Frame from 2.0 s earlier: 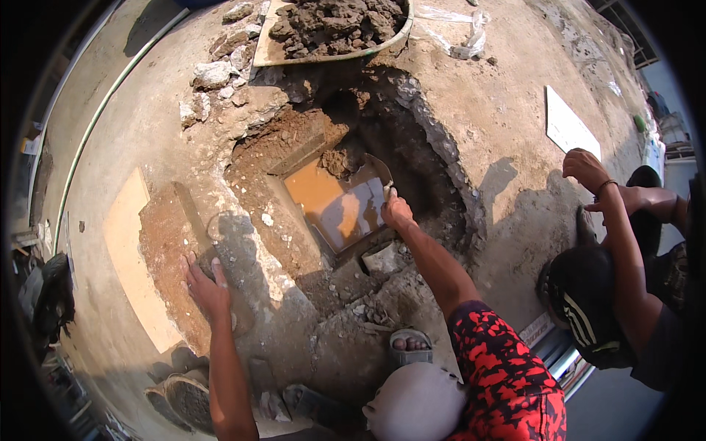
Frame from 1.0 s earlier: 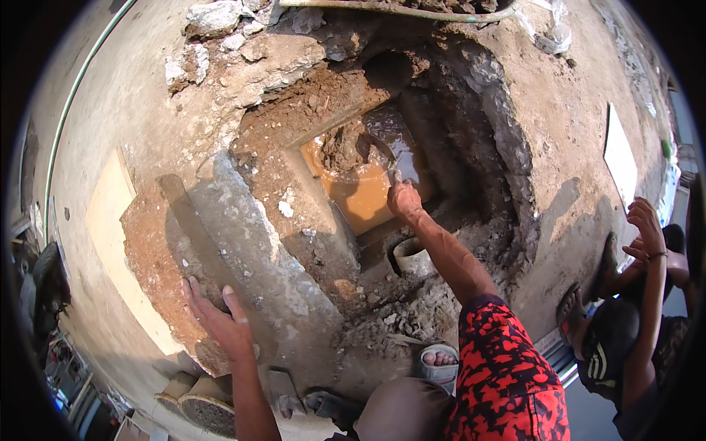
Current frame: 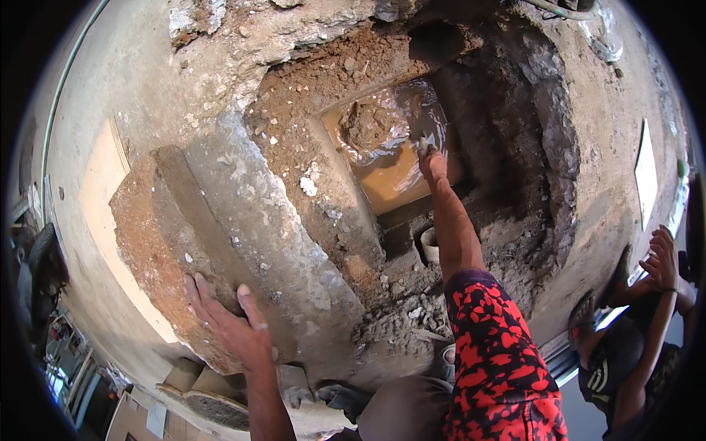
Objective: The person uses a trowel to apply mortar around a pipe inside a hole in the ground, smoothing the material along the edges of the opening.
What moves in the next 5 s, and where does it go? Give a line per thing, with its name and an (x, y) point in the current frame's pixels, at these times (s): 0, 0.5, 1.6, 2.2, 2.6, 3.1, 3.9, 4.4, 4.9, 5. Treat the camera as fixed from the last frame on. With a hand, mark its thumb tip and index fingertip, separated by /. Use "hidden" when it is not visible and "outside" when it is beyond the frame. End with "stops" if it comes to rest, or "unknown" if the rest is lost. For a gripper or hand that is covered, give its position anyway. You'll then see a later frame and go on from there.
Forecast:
steel trowel with wooden handle: (421, 140) (395, 143) (384, 170) (406, 202) (396, 195) outside (411, 105) (381, 130) (143, 34) (135, 45)
clump of wet brown mud: (365, 126) (373, 121) (359, 141) (383, 159) (364, 138) hidden (127, 30) (127, 30) (138, 26) (132, 35)
left hand: (239, 288)/(200, 277) (250, 283)/(207, 268) (242, 286)/(200, 274) (241, 281)/(200, 269) (241, 281)/(201, 268) (248, 279)/(206, 266) (249, 283)/(206, 271) (248, 278)/(203, 266) (253, 277)/(210, 263) (252, 281)/(209, 268)
right hand: (422, 148)/(427, 150) (403, 144)/(399, 143) (398, 189)/(393, 182) (423, 233)/(415, 225) (418, 237)/(406, 219) outside (442, 182)/(451, 145) (414, 201)/(416, 159) (156, 57)/(177, 47) (158, 58)/(169, 44)

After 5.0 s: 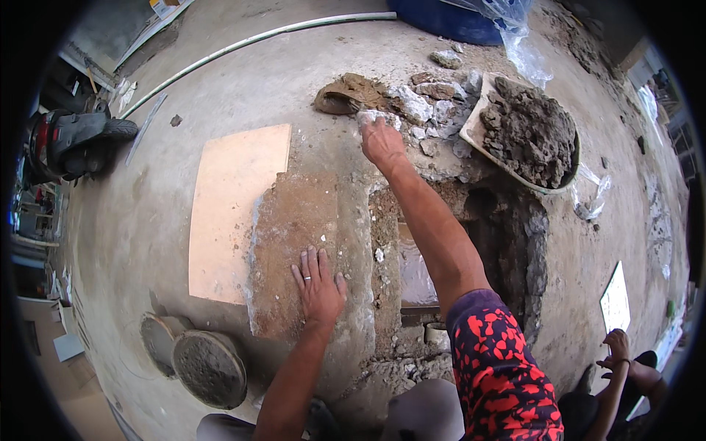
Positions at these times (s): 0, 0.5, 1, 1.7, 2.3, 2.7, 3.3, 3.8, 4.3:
steel trowel with wooden handle: (359, 109) (463, 263) (484, 285) (478, 220) (467, 220) (465, 226) (455, 263) (429, 268) (404, 267)
left hand: (339, 277)/(321, 252) (349, 255)/(334, 228) (368, 189)/(352, 163) (372, 192)/(354, 164) (364, 192)/(346, 163) (367, 192)/(346, 163) (370, 193)/(349, 164) (375, 196)/(353, 165) (376, 196)/(356, 166)
right hand: (368, 130)/(372, 126) (461, 299)/(466, 288) (478, 309)/(485, 302) (469, 235)/(480, 231) (464, 232)/(461, 233) (466, 247)/(460, 245) (448, 269)/(453, 271) (422, 281)/(431, 276) (401, 273)/(405, 266)

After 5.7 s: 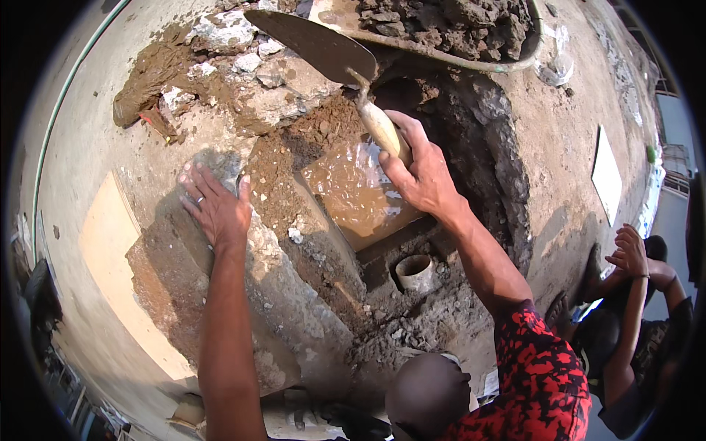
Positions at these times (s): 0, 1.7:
steel trowel with wooden handle: (344, 71) (345, 205)
right hand: (383, 156)/(386, 119) (347, 210)/(349, 200)

